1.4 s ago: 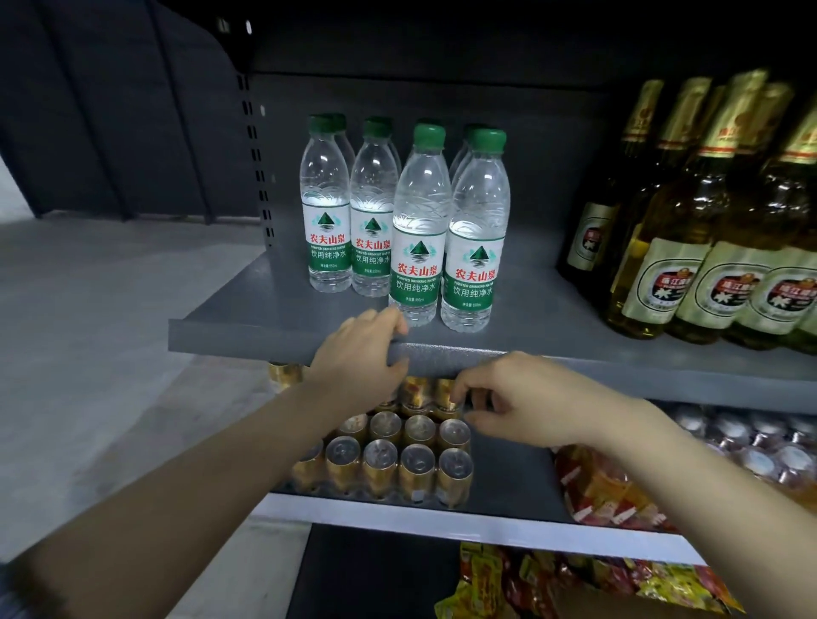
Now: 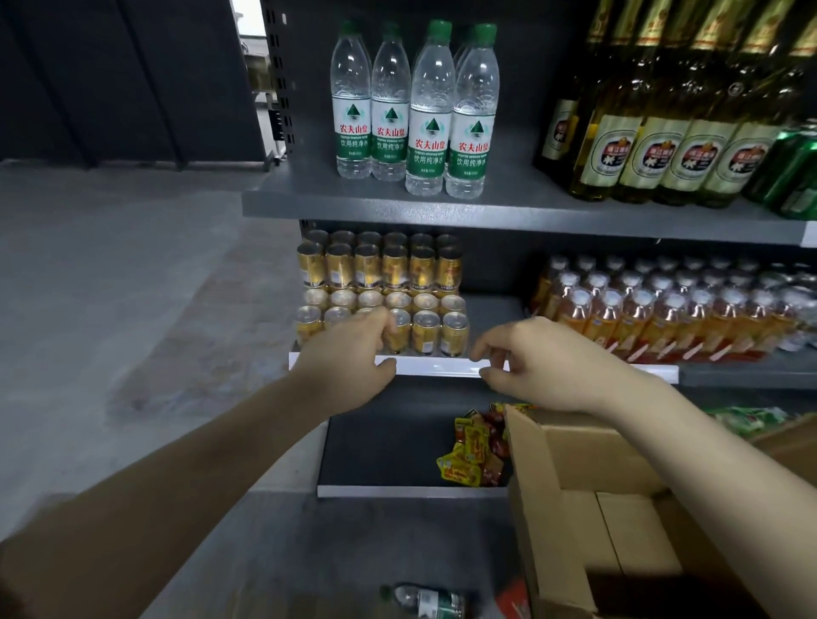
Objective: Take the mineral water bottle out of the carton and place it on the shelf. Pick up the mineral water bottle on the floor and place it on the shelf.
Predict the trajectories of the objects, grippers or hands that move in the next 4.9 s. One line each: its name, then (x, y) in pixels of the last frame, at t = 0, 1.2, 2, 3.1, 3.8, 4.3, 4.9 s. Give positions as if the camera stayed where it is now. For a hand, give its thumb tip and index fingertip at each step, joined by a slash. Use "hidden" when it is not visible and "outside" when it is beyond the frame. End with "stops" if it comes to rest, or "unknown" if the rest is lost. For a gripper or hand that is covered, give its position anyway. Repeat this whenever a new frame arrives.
left hand: (394, 350)/(394, 324) (410, 512)/(405, 484) (376, 575)/(377, 555) (395, 601)/(397, 584) (394, 608)/(394, 593) stops
right hand: (475, 364)/(463, 351) (497, 520)/(483, 487) (448, 597)/(442, 567) (441, 599)/(439, 577) (430, 605)/(430, 586) (423, 611)/(420, 585) (420, 618)/(418, 585)

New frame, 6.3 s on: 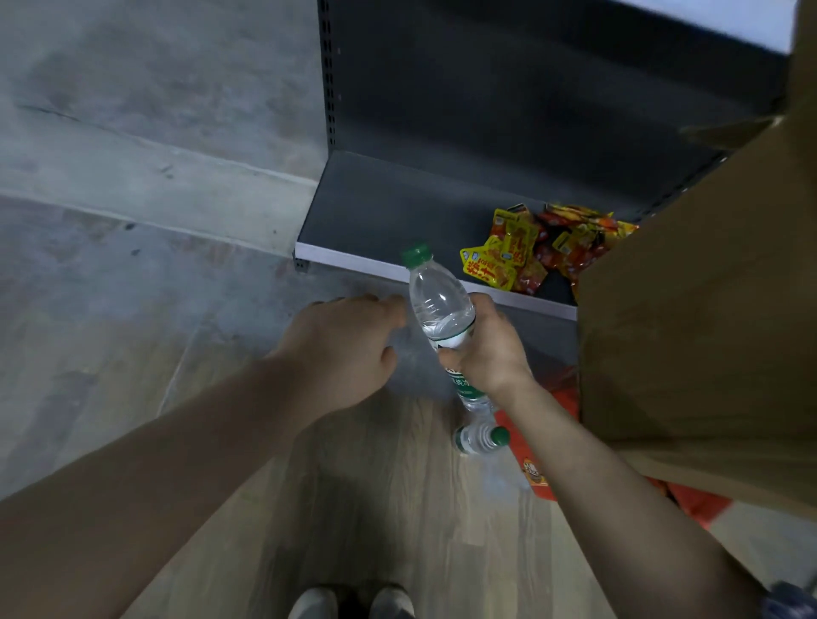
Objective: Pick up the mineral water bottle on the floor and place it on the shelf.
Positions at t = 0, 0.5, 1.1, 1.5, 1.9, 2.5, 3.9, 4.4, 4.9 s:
clear water bottle with green cap: (451, 332) (521, 209) hidden hidden hidden hidden hidden hidden hidden
left hand: (399, 326)/(406, 299) (435, 151)/(438, 103) unknown
right hand: (437, 352)/(457, 309) (472, 256)/(523, 184) unknown

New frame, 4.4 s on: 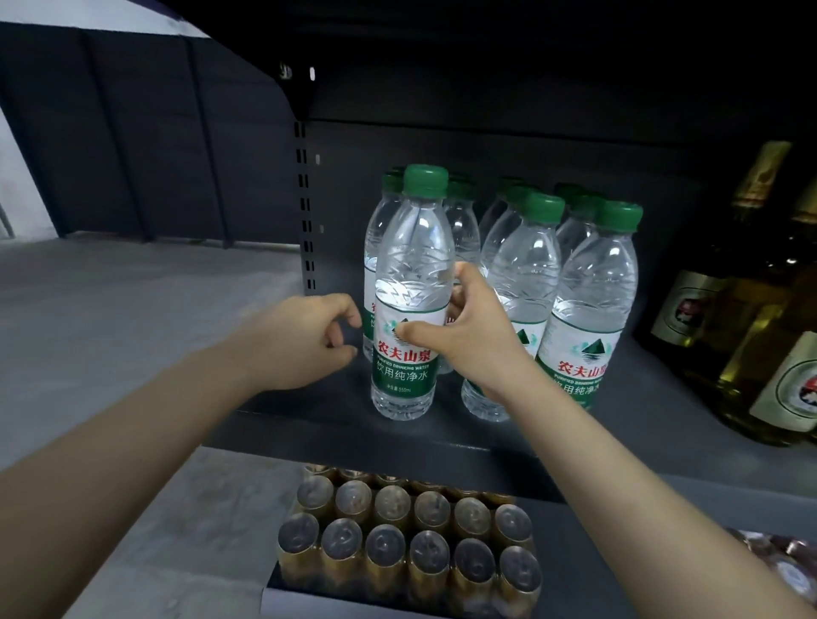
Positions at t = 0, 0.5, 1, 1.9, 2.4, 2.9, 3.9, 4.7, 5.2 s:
clear water bottle with green cap: (412, 297) (414, 311) (421, 312) (435, 309) (445, 308) (437, 306) (447, 299) stops
left hand: (355, 346)/(359, 325) (361, 354)/(364, 331) (379, 365)/(378, 334) (422, 383)/(396, 343) (433, 396)/(416, 338) (436, 398)/(409, 345) (445, 389)/(408, 357) (423, 441)/(401, 403) outside/(349, 592)
right hand: (394, 331)/(418, 276) (396, 341)/(420, 289) (416, 349)/(428, 286) (472, 417)/(466, 370) (496, 431)/(486, 387) (493, 442)/(483, 402) (508, 462)/(494, 424) (531, 579)/(502, 531) outside

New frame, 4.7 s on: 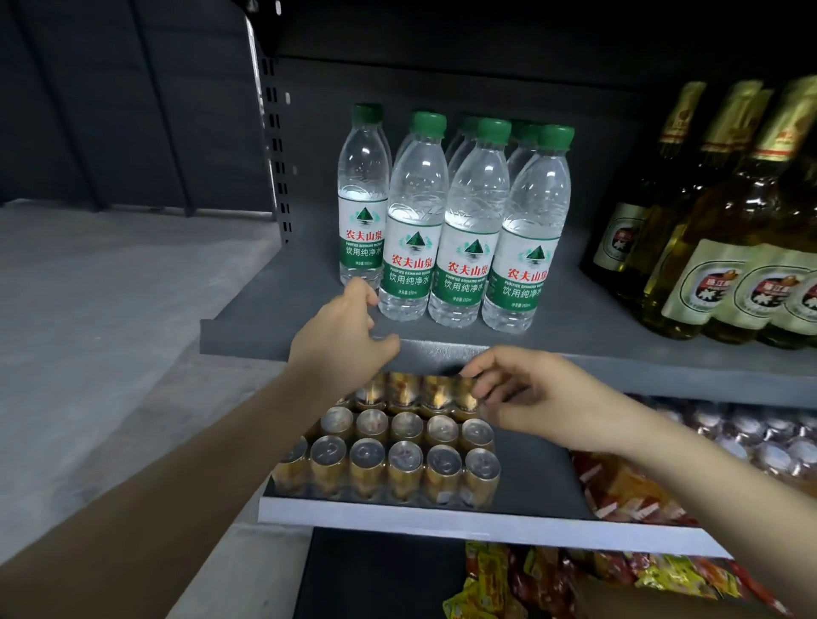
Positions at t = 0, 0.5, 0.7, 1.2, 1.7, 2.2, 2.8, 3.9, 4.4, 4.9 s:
left hand: (395, 330)/(376, 301) (357, 467)/(339, 418) (358, 538)/(341, 484) outside outside outside outside outside outside outside
right hand: (479, 414)/(457, 381) (484, 613)/(449, 568) outside outside outside outside outside outside outside outside

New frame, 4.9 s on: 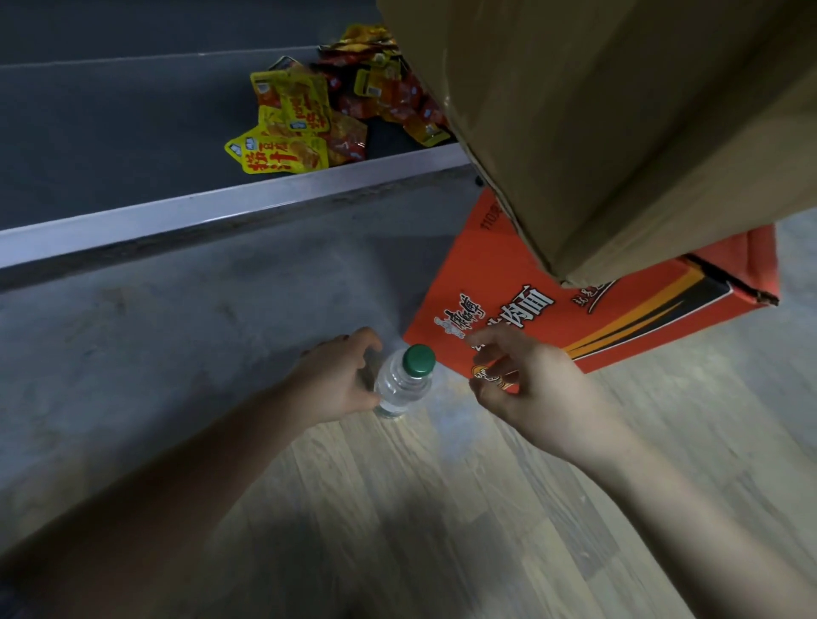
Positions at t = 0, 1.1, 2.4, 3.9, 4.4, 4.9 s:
clear water bottle with green cap: (402, 382) (379, 378) hidden hidden hidden hidden
left hand: (379, 395)/(378, 345) (388, 413)/(377, 365) unknown

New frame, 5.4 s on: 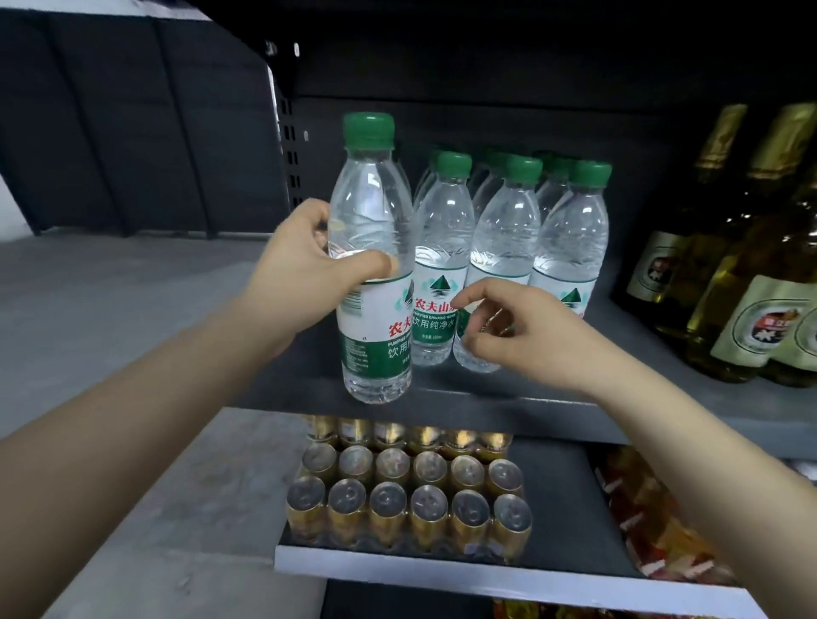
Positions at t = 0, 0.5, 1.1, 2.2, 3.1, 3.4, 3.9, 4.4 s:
clear water bottle with green cap: (373, 265) (354, 255) (356, 260) (351, 260) (356, 260) (356, 259) (359, 259) (372, 256)
left hand: (394, 258)/(368, 225) (370, 253)/(350, 221) (369, 260)/(358, 228) (324, 324)/(337, 281) (355, 341)/(330, 305) (373, 337)/(335, 305) (374, 336)/(340, 299) (385, 331)/(352, 298)
right hand: (462, 338)/(446, 308) (423, 344)/(409, 313) (395, 337)/(387, 294) (374, 345)/(367, 274) (398, 357)/(377, 330) (412, 379)/(402, 370) (418, 380)/(405, 373) (422, 386)/(408, 380)

